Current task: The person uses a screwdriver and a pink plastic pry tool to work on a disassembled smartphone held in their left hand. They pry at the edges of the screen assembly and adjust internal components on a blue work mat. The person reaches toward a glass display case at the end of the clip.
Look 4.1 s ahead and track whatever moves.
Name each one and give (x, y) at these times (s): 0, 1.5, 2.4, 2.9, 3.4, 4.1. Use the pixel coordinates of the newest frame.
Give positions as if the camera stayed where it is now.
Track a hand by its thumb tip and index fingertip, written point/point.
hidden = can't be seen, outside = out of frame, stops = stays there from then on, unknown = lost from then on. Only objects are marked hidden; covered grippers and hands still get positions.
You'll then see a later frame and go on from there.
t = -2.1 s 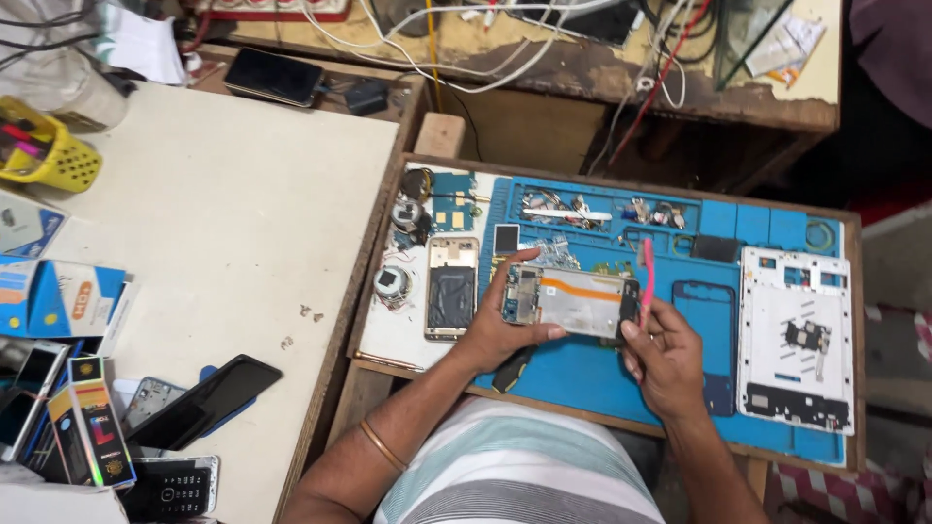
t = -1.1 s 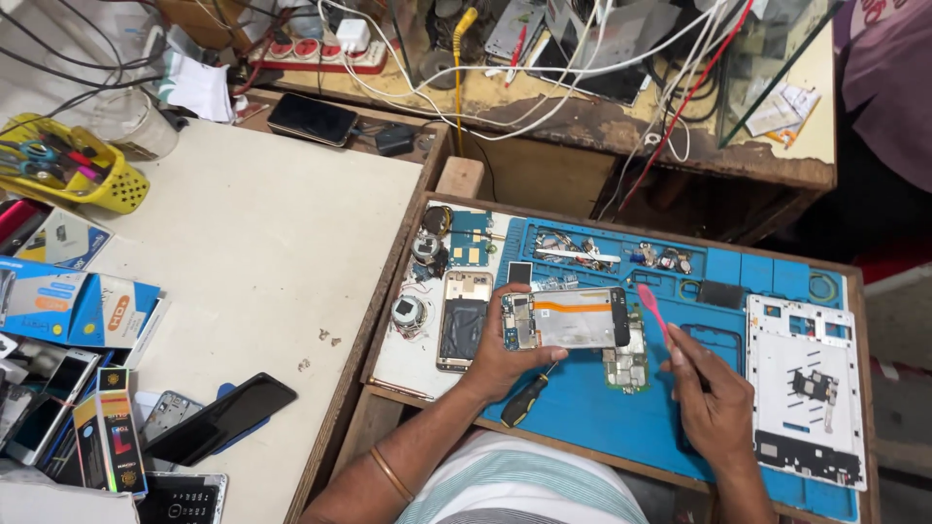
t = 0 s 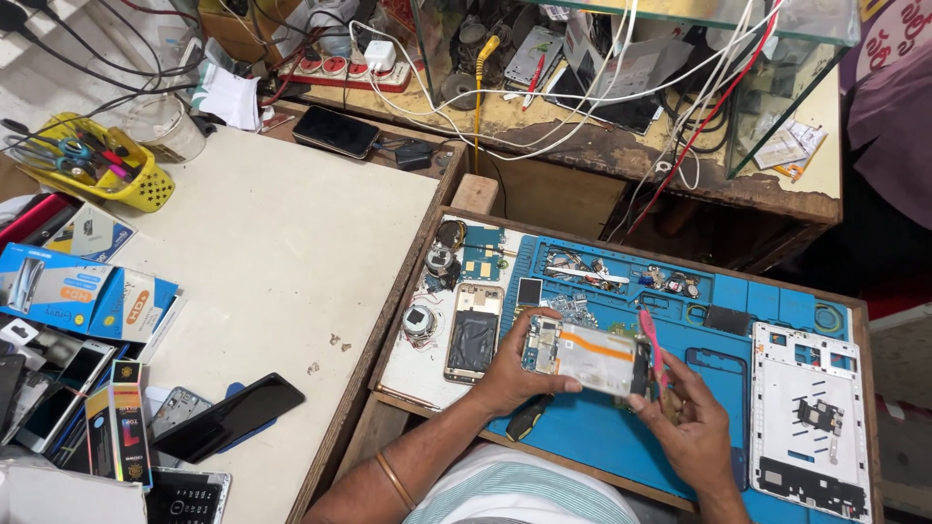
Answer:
disassembled phone with orange ribbon cable: (588, 357) (557, 388) (565, 406) (569, 381) (576, 391) (581, 374)
pink plastic brush tool: (654, 349) (628, 361) (602, 360) (643, 369) (597, 369) (653, 346)
left hand: (575, 388)/(559, 320) (550, 342)/(561, 341) (572, 369)/(585, 360) (551, 341)/(554, 328) (550, 344)/(556, 342) (549, 334)/(552, 333)
right hand: (638, 405)/(663, 354) (650, 394)/(648, 365) (637, 402)/(621, 365) (676, 406)/(666, 376) (637, 399)/(627, 376) (665, 383)/(661, 355)

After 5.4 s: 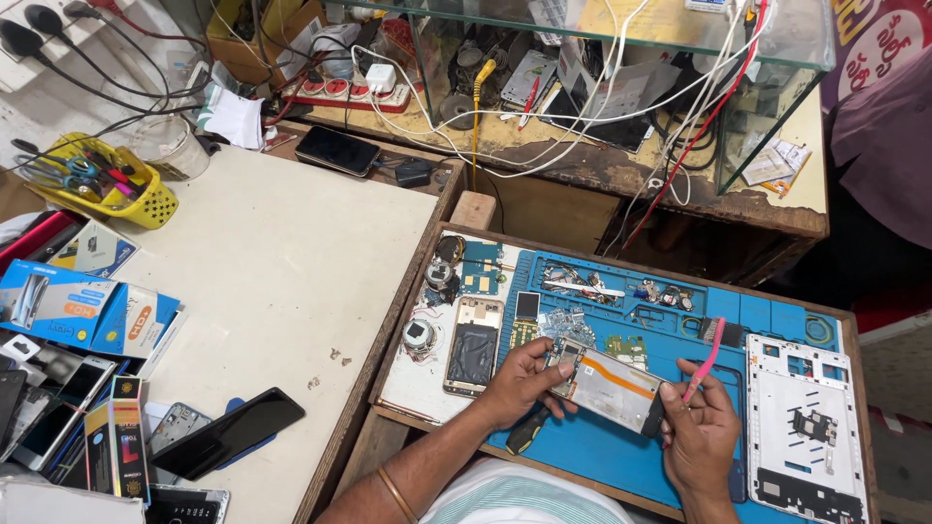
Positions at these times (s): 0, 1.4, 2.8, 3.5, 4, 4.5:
disassembled phone with orange ribbon cable: (607, 387) (607, 383) (584, 377) (582, 386) (581, 386) (572, 392)
pink plastic brush tool: (706, 364) (699, 364) (663, 374) (643, 382) stops
left hand: (568, 367)/(574, 358) (563, 362)/(570, 358) (553, 350)/(559, 341) (557, 352)/(563, 351) stops
right hand: (667, 389)/(678, 365) (661, 395)/(672, 366) (631, 416)/(634, 382) (619, 424)/(619, 395) (618, 426)/(618, 397) (651, 399)/(628, 383)

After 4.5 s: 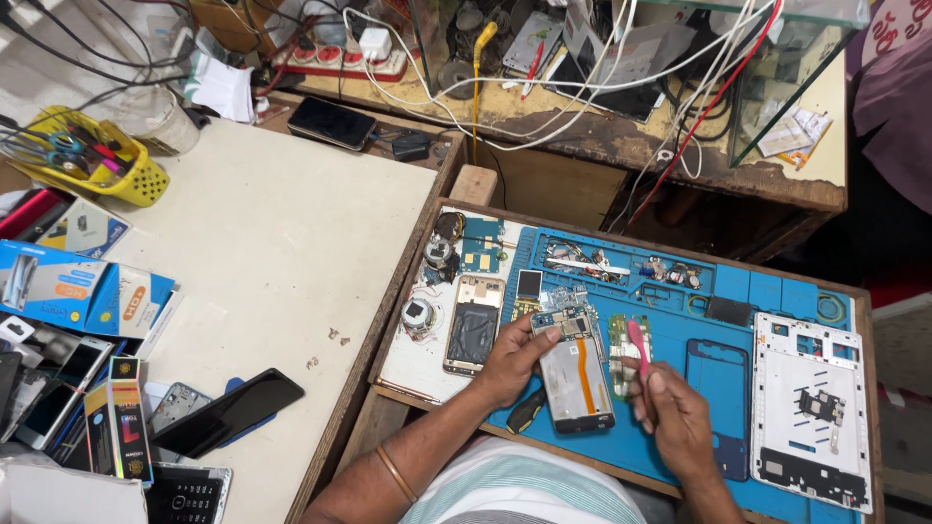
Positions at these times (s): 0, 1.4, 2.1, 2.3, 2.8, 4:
disassembled phone with orange ribbon cable: (572, 371) (563, 407) (564, 401) (565, 394) (567, 358) (566, 349)
pink plastic brush tool: (642, 357) (586, 353) (596, 360) (637, 366) (673, 341) (638, 356)
left hand: (555, 332)/(566, 327) (573, 369)/(581, 363) (572, 363)/(578, 363) (574, 357)/(573, 364) (547, 322)/(557, 322) (540, 315)/(553, 310)
right hand: (652, 378)/(630, 361) (631, 380)/(620, 357) (640, 385)/(628, 366) (682, 395)/(672, 369) (653, 369)/(640, 347) (609, 391)/(608, 362)

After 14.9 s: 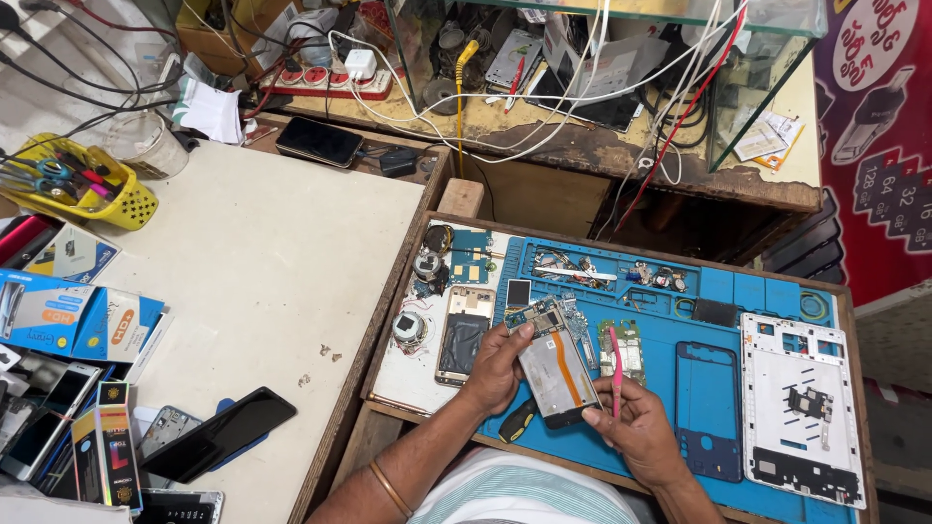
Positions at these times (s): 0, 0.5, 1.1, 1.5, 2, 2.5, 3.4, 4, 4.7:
disassembled phone with orange ribbon cable: (553, 364) (551, 361) (550, 361) (551, 364) (550, 364) (549, 366) (543, 372) (552, 390) (553, 399)
pink plastic brush tool: (617, 370) (617, 367) (608, 371) (607, 374) (606, 375) (603, 378) (603, 379) (640, 365) (574, 352)
left hand: (528, 328)/(542, 336) (533, 334)/(549, 333) (532, 332)/(553, 332) (530, 331)/(552, 333) (532, 331)/(553, 333) (531, 330)/(553, 333) (533, 331)/(553, 333) (548, 355)/(560, 357) (560, 359)/(569, 365)
right hand: (588, 413)/(586, 390) (585, 409)/(584, 387) (578, 416)/(579, 391) (576, 421)/(579, 394) (575, 423)/(578, 394) (576, 426)/(578, 397) (618, 390)/(584, 388) (674, 391)/(665, 369) (623, 384)/(600, 356)

